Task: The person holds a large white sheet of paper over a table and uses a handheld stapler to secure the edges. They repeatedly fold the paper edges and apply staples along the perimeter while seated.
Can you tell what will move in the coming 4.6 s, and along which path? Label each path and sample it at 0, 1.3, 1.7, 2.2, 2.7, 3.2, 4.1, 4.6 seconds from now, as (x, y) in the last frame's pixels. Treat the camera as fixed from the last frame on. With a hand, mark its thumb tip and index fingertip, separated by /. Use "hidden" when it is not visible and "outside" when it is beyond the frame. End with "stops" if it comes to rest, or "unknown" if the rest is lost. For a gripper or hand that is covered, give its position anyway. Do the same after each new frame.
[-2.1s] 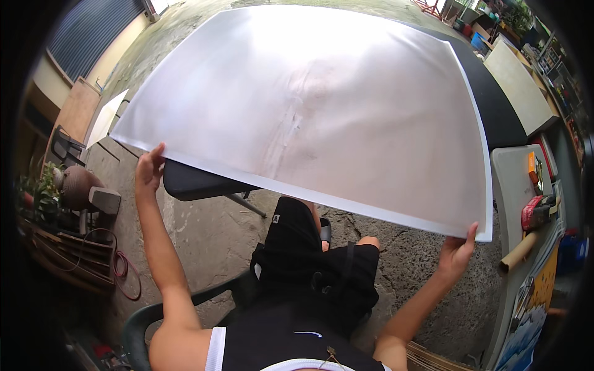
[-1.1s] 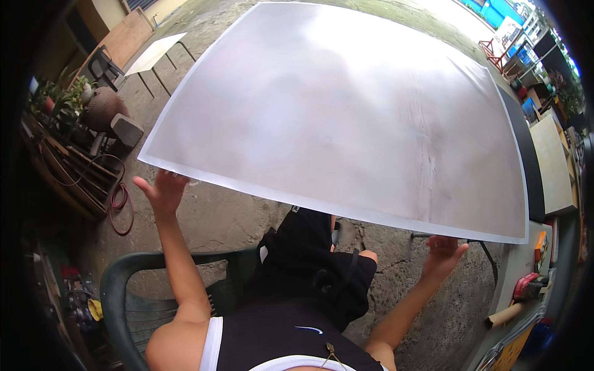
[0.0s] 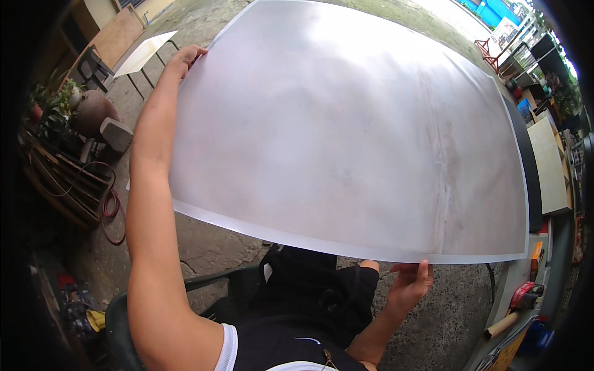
large white canvas sheet: (376, 125) (412, 161) (407, 169) (407, 165) (404, 164) (406, 175) (401, 178) (396, 173)
left hand: (207, 50)/(211, 57) (404, 61)/(399, 52) (414, 67)/(406, 54) (415, 66)/(408, 54) (409, 66)/(406, 59) (419, 73)/(411, 58) (414, 66)/(410, 57) (416, 67)/(411, 56)
right hand: (430, 262)/(416, 258) (405, 246)/(391, 250) (408, 252)/(394, 257) (409, 253)/(392, 260) (405, 255)/(391, 263) (407, 256)/(394, 265) (408, 259)/(396, 265) (405, 262)/(393, 258)

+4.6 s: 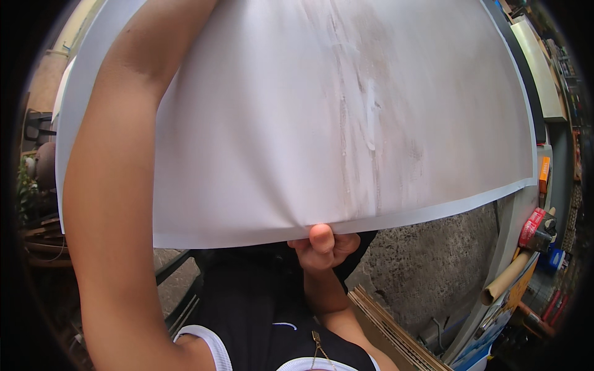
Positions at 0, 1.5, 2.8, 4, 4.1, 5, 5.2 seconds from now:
large white canvas sheet: (297, 83) (304, 88) (304, 102) (295, 68) (291, 57) (371, 45) (332, 34)
metal staple gun: (491, 321) (491, 321) (491, 321) (491, 321) (491, 321) (501, 295) (508, 300)
left hand: outside (306, 225)/(306, 202) (324, 220)/(316, 198) (327, 215)/(328, 192) (320, 208)/(319, 186) (279, 149)/(276, 152) (274, 150)/(275, 143)
right hand: (321, 227)/(306, 220) (316, 214)/(309, 199) (338, 210)/(337, 192) (183, 319)/(172, 299) (203, 326)/(194, 307) (492, 308)/(498, 308) (498, 308)/(505, 308)

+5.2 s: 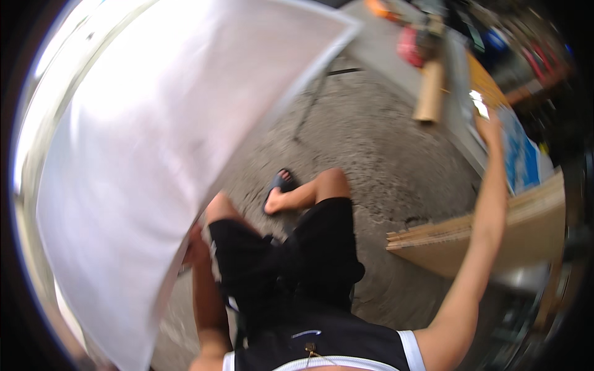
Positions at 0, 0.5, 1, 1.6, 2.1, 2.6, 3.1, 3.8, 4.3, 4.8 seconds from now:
large white canvas sheet: (148, 134) (141, 188) (148, 203) (155, 209) (156, 216) (155, 225) (163, 225) stops
metal staple gun: (479, 104) (378, 242) (345, 260) (343, 259) (254, 258) (250, 243) (256, 245) (262, 247) stops
left hand: (190, 222)/(188, 218) (210, 224)/(192, 212) (208, 224)/(191, 215) (210, 224)/(197, 214) (203, 217)/(196, 212) (220, 221)/(210, 209) (225, 227)/(217, 214) (227, 231)/(221, 219) (230, 231)/(225, 219) (229, 232)/(226, 221)
right hand: (481, 118)/(487, 111) (378, 256)/(384, 256) (349, 271)/(355, 254) (340, 280)/(343, 261) (242, 271)/(242, 242) (234, 253)/(235, 237) (235, 254)/(235, 238) (238, 254)/(235, 236) (226, 277)/(236, 238) (225, 272)/(232, 243)

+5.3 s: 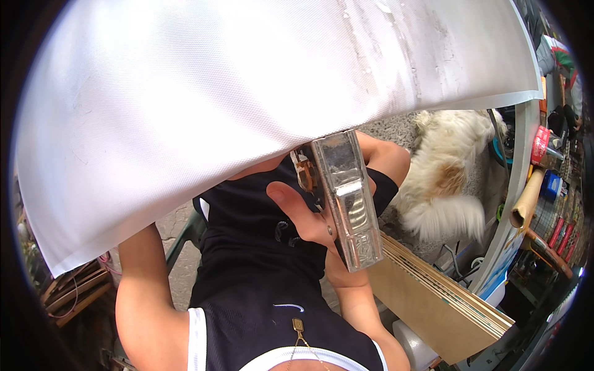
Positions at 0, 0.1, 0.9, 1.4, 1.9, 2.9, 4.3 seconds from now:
large white canvas sheet: (241, 56) (240, 56) (254, 17) outside hidden outside outside
metal staple gun: (343, 199) (343, 198) (383, 205) (376, 163) (372, 164) (368, 159) (516, 239)
left hand: (302, 137)/(315, 123) (301, 136)/(314, 124) (301, 119)/(314, 107) (333, 236)/(346, 245) (293, 115)/(294, 132) (284, 108)/(303, 99) (305, 107)/(298, 101)
right hand: (276, 187)/(303, 157) (274, 182)/(301, 157) (343, 208)/(367, 184) (361, 155)/(365, 149) (359, 151)/(364, 147) (356, 149)/(360, 148) (518, 232)/(521, 247)

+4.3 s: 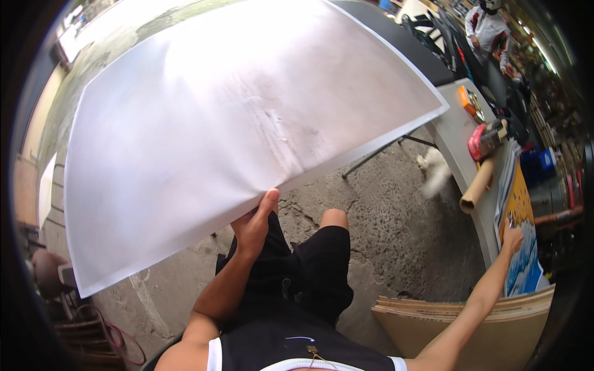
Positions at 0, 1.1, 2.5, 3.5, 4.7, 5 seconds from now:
large white canvas sheet: (237, 111) (178, 100) (232, 99) (234, 120) (266, 119) (271, 117)
metal staple gun: (510, 223) (499, 229) stops
left hand: (269, 193)/(266, 192) (71, 258)/(78, 253) (380, 210)/(382, 205) (207, 314)/(221, 308) (214, 56)/(205, 53) (222, 55)/(214, 52)
right hand: (505, 215)/(519, 224) (347, 158)/(341, 158) (427, 169)/(408, 154) (332, 202)/(310, 213) (299, 220)/(289, 234) (302, 224)/(294, 236)

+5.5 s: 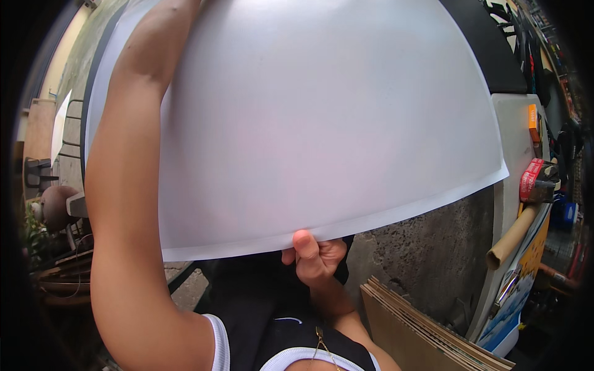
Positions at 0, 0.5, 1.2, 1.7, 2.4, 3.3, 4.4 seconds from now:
large white canvas sheet: (297, 83) (296, 104) (293, 109) (290, 107) (269, 37) (278, 77) (282, 86)
left hand: outside outside outside outside (278, 220)/(300, 163) (292, 219)/(285, 202) (302, 219)/(292, 203)
right hand: (302, 234)/(289, 244) (300, 238)/(289, 246) (302, 238)/(291, 241) (302, 240)/(292, 217) (302, 213)/(289, 201) (302, 211)/(289, 213) (308, 211)/(310, 199)

